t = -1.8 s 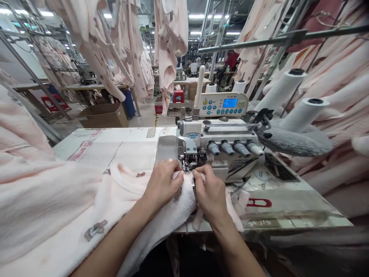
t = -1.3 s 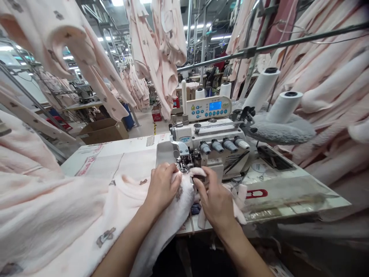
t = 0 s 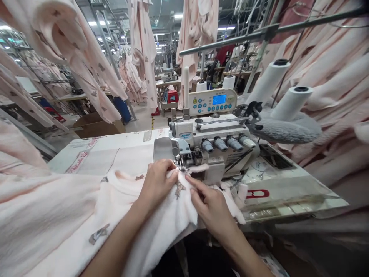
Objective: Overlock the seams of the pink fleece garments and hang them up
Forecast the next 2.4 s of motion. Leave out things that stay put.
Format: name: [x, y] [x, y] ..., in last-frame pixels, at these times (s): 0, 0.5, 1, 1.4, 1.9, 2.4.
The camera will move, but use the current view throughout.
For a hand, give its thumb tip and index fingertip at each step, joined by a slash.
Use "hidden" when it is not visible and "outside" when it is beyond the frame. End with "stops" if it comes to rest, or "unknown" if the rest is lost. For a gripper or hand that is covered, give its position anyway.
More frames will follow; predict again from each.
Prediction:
pink fleece garment with bear print: [92, 215] [87, 217] [79, 216] [82, 218] [79, 215] [86, 211]
left hand: [175, 169]/[176, 172] [174, 164]/[174, 168] [176, 190]/[183, 179] [185, 205]/[192, 203] [187, 211]/[197, 208] [168, 161]/[168, 159]
right hand: [194, 189]/[185, 175] [193, 184]/[185, 175] [192, 202]/[188, 200] [188, 206]/[187, 210] [202, 207]/[192, 200] [200, 196]/[192, 194]

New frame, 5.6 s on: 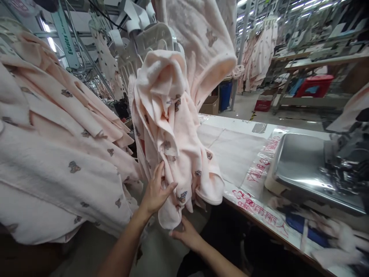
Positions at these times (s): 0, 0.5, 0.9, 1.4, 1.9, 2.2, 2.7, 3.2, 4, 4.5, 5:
pink fleece garment with bear print: [176, 146] [197, 173] [204, 165] [219, 155] [229, 150] [234, 149] [235, 149] [240, 149] [238, 153] [228, 154] [237, 153]
left hand: [175, 183]/[164, 162] [257, 156]/[292, 113] [246, 120]/[256, 115] [355, 200]/[358, 190] [333, 178]/[330, 182] [330, 172]/[330, 179] [334, 172]/[332, 179] [334, 172]/[333, 178] [334, 169]/[331, 176] [332, 174]/[332, 173] [335, 173]/[332, 173]
right hand: [169, 224]/[172, 219] [341, 223]/[267, 171] [325, 260]/[314, 247] outside/[359, 196] outside outside outside outside outside [354, 205]/[362, 221] outside/[351, 185]

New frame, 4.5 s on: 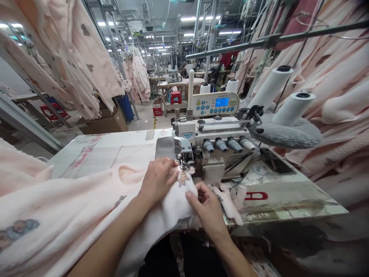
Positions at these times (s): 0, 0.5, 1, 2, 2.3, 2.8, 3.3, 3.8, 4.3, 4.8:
pink fleece garment with bear print: [86, 212] [92, 208] [86, 203] [84, 210] [85, 211] [95, 206] [94, 200] [71, 222] [67, 222] [72, 230]
left hand: [176, 170]/[177, 169] [177, 169]/[176, 169] [175, 162]/[176, 165] [184, 197]/[191, 196] [187, 207]/[196, 200] [175, 169]/[175, 162] [170, 150]/[170, 149] [143, 171]/[143, 158] [188, 211]/[192, 206] unknown
right hand: [186, 190]/[193, 197] [197, 193]/[184, 174] [196, 184]/[185, 172] [192, 201]/[193, 182] [195, 206]/[195, 179] [199, 204]/[192, 203] [193, 181]/[189, 181] [179, 201]/[174, 197] [205, 205]/[200, 196] unknown

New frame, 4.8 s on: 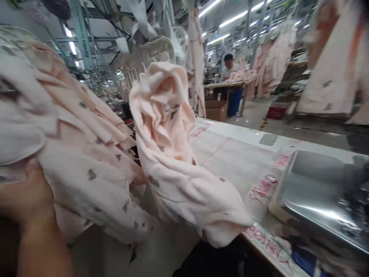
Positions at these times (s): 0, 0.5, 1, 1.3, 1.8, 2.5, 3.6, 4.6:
pink fleece garment with bear print: hidden [158, 156] [169, 164] [187, 179] [183, 179] [224, 198] [224, 162] [224, 168]

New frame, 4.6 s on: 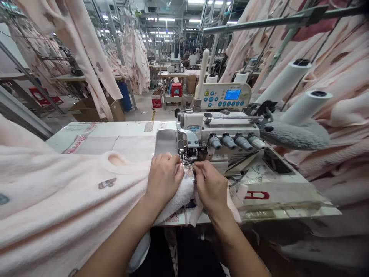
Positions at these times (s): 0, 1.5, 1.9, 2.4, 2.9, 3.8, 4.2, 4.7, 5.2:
pink fleece garment with bear print: [81, 200] [76, 208] [80, 206] [74, 205] [78, 202] [95, 198] [81, 218] [50, 225] [60, 203]
left hand: [180, 165]/[180, 166] [179, 164]/[180, 169] [178, 164]/[179, 168] [177, 163]/[177, 165] [178, 164]/[177, 165] [185, 198]/[191, 185] [187, 208]/[197, 203] [194, 205]/[197, 199] [170, 148]/[170, 147]
right hand: [198, 167]/[193, 166] [199, 165]/[194, 167] [200, 166]/[193, 165] [191, 184]/[190, 203] [192, 191]/[192, 180] [191, 199]/[189, 188] [194, 206]/[191, 215] [204, 207]/[196, 202] [198, 182]/[193, 180]

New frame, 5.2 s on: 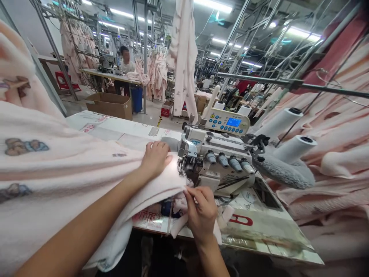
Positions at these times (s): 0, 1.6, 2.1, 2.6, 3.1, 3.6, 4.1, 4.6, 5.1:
pink fleece garment with bear print: [78, 173] outside outside outside hidden hidden hidden hidden hidden
pink fleece garment with bear print: hidden hidden hidden outside hidden [51, 190] [74, 182] [89, 179] [90, 180]

